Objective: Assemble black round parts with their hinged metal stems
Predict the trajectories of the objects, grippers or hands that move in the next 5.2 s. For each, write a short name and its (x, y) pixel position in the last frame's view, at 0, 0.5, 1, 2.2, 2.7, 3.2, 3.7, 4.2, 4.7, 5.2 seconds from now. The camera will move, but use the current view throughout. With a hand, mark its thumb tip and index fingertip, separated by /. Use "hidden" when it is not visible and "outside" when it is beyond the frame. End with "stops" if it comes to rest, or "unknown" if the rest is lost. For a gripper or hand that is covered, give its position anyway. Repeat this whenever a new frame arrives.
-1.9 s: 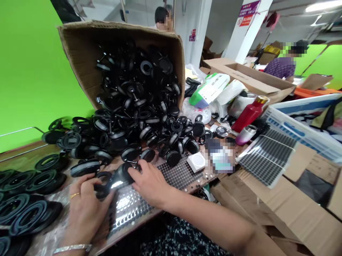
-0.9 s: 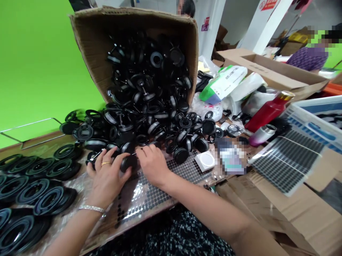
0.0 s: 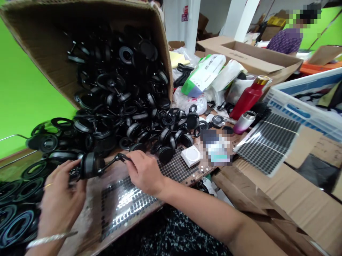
black round part with hinged metal stem and ring: (93, 165) (86, 234) outside outside outside outside outside outside outside outside
right hand: (127, 163)/(125, 160) (117, 212)/(118, 196) (120, 218)/(115, 222) (110, 233)/(104, 243) (107, 251)/outside outside (135, 206)/(136, 210) (119, 219)/(117, 225) (107, 231)/(104, 235) (120, 223)/(107, 228)

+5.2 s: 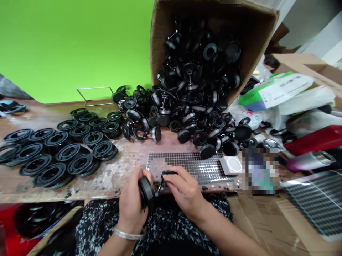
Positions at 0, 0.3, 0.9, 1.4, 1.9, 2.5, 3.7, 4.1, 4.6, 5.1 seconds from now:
black round part with hinged metal stem and ring: (147, 192) (149, 191) (123, 202) (127, 201) (142, 205) (144, 210) (129, 199) (140, 200) (138, 197) (141, 205)
left hand: (141, 165)/(150, 181) (153, 198)/(154, 177) (116, 178)/(129, 188) (121, 177)/(137, 183) (137, 178)/(151, 189) (144, 181)/(155, 193) (116, 175)/(134, 182) (125, 176)/(142, 184) (126, 173)/(141, 180) (136, 175)/(145, 188)
right hand: (170, 181)/(162, 179) (169, 176)/(167, 179) (170, 165)/(168, 168) (170, 164)/(169, 168) (154, 189)/(151, 194) (161, 208)/(147, 203) (171, 165)/(171, 167) (161, 184)/(158, 189) (160, 199)/(151, 190) (155, 211)/(141, 199)

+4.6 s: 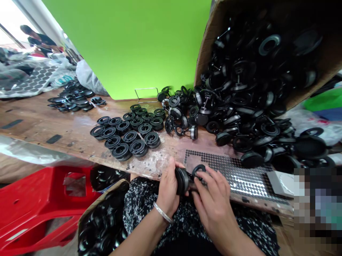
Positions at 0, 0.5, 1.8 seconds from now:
black round part with hinged metal stem and ring: (182, 181) (185, 188) (177, 204)
left hand: (174, 158)/(184, 168) (181, 162)/(187, 175) (181, 177)/(189, 183)
right hand: (201, 189)/(194, 179) (198, 198)/(187, 184) (177, 190)/(173, 171)

